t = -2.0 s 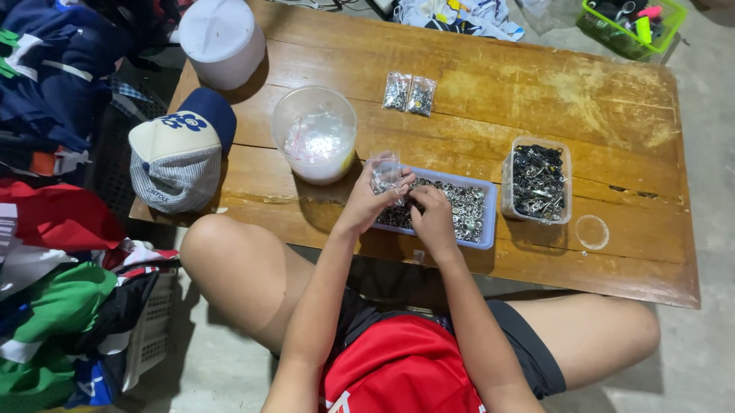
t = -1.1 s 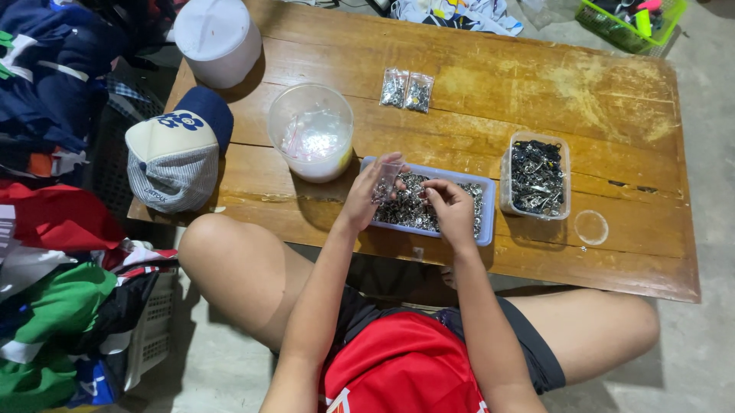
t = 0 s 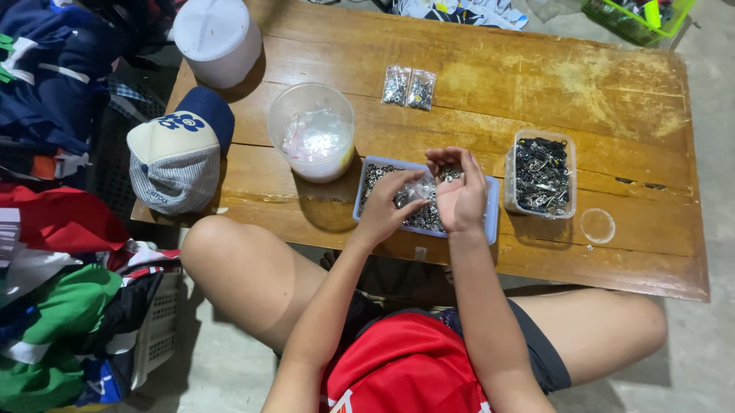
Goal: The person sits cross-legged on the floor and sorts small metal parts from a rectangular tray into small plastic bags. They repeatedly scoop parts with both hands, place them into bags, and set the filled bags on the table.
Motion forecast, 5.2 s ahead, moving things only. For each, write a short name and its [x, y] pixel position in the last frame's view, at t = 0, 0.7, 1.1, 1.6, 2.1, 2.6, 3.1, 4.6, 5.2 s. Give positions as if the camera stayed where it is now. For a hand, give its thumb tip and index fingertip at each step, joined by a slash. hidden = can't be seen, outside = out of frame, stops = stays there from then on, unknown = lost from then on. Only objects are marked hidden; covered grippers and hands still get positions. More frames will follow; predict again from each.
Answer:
small clear zip bag: [416, 190] [416, 191] [417, 191] [393, 166] [390, 166] [414, 175] [429, 187] [421, 176] [398, 169]
handful of small metal parts: hidden hidden hidden hidden [430, 182] [453, 190] [458, 177] hidden hidden
left hand: [428, 202]/[425, 171] [429, 204]/[424, 176] [430, 204]/[426, 173] [371, 149]/[396, 137] [410, 176]/[401, 143] [407, 168]/[422, 151] [443, 200]/[440, 169] [425, 183]/[418, 165] [401, 176]/[395, 171]
right hand: [467, 153]/[450, 148] [464, 156]/[441, 152] [463, 157]/[436, 157] [422, 202]/[425, 184] [432, 194]/[427, 186] [467, 175]/[459, 170] [480, 158]/[463, 153] [423, 192]/[441, 164] [414, 201]/[406, 191]

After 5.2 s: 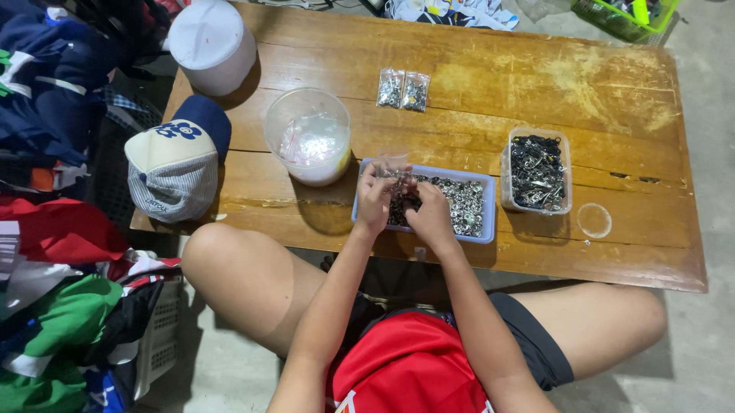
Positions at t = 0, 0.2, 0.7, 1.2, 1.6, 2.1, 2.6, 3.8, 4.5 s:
small clear zip bag: [393, 171] [397, 172] [398, 171] [403, 170] [405, 172] [421, 186] [424, 191] [410, 183] [419, 176]
left hand: [397, 178]/[390, 173] [394, 169]/[394, 156] [385, 163]/[398, 151] [407, 172]/[408, 154] [415, 180]/[406, 154] [430, 189]/[429, 166] [434, 201]/[435, 173] [406, 177]/[396, 156] [422, 181]/[413, 159]
right hand: [410, 202]/[402, 192] [411, 202]/[404, 194] [411, 197]/[407, 187] [416, 192]/[416, 180] [419, 190]/[421, 179] [447, 187]/[449, 178] [439, 187]/[439, 177] [407, 206]/[414, 171] [418, 190]/[426, 184]

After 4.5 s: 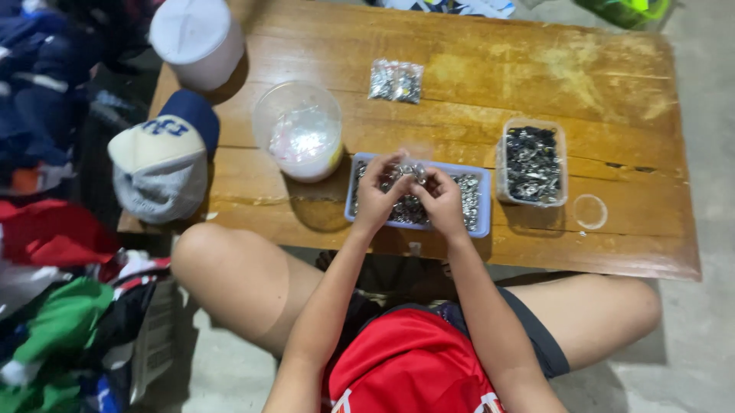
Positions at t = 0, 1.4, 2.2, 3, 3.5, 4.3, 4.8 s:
small clear zip bag: [410, 171] [429, 81] stops
small clear zip bag: hidden hidden hidden hidden hidden [351, 142] [419, 182]
left hand: [413, 176]/[403, 154] [425, 180]/[420, 166] [426, 186]/[423, 173] [407, 176]/[408, 167] [312, 153]/[309, 129] [355, 151]/[355, 129] [407, 185]/[403, 185]
right hand: [410, 185]/[418, 179] [425, 101]/[436, 87] [407, 94]/[418, 78] [452, 92]/[448, 73] [479, 158]/[476, 142] [455, 182]/[451, 164] [420, 209]/[420, 199]

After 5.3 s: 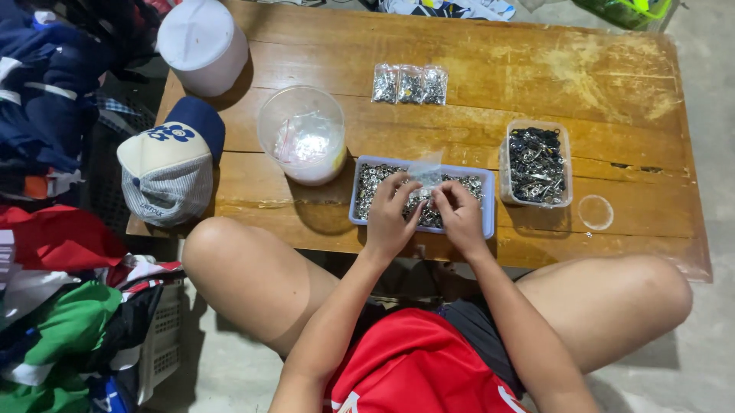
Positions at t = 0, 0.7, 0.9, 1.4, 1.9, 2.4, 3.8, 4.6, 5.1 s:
small clear zip bag: [426, 174] [428, 172] [426, 185] [426, 186] [415, 198] [423, 205] [424, 214] stops
left hand: [424, 198]/[419, 184] [422, 199]/[423, 196] [426, 206]/[430, 193] [425, 208]/[427, 197] [422, 202]/[411, 204] [427, 204]/[416, 207] [439, 220]/[440, 196] [428, 216]/[438, 206] [432, 215]/[437, 205]
right hand: [435, 191]/[432, 194] [431, 195]/[431, 202] [427, 198]/[429, 203] [429, 200]/[430, 202] [422, 216]/[423, 207] [429, 201]/[427, 203] [433, 216]/[426, 209] [431, 218]/[425, 194] [431, 218]/[426, 193]

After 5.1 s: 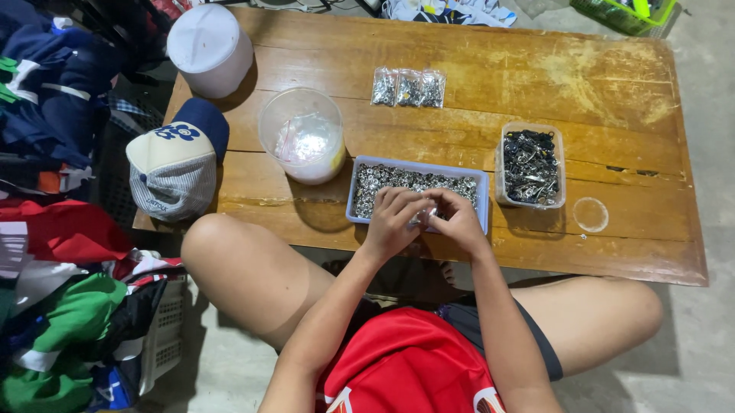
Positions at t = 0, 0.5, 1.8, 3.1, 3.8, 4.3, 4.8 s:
small clear zip bag: [423, 215] [418, 206] [428, 207] [423, 210] [419, 200] [422, 204] [413, 193]
left hand: [426, 212]/[430, 202] [417, 211]/[414, 188] [439, 221]/[436, 189] [437, 225]/[436, 190] [431, 208]/[423, 178] [425, 204]/[421, 195] [426, 200]/[416, 175]
right hand: [426, 215]/[421, 190] [428, 213]/[427, 192] [429, 213]/[425, 208] [431, 211]/[421, 195] [429, 202]/[434, 195] [416, 211]/[418, 202] [430, 201]/[427, 189]

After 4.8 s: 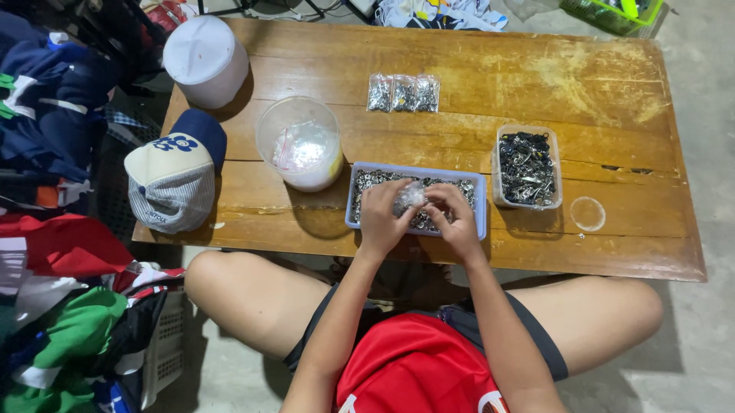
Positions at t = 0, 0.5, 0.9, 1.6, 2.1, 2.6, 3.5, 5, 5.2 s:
small clear zip bag: [410, 198] [372, 177] [390, 183] [398, 189] [411, 194] [411, 192] [376, 180] [349, 183] [362, 180]
handful of small metal parts: hidden hidden hidden [451, 193] [441, 174] [435, 176] hidden hidden hidden
left hand: [423, 205]/[412, 181] [385, 173]/[380, 160] [406, 188]/[395, 163] [416, 196]/[401, 167] [422, 205]/[413, 174] [421, 204]/[412, 172] [385, 179]/[383, 164] [324, 173]/[352, 152] [349, 174]/[366, 154]
right hand: [427, 206]/[423, 194] [409, 206]/[412, 190] [417, 204]/[413, 197] [457, 183]/[453, 177] [456, 156]/[446, 157] [451, 158]/[435, 156] [449, 159]/[426, 155] [414, 187]/[407, 180] [414, 183]/[410, 177]

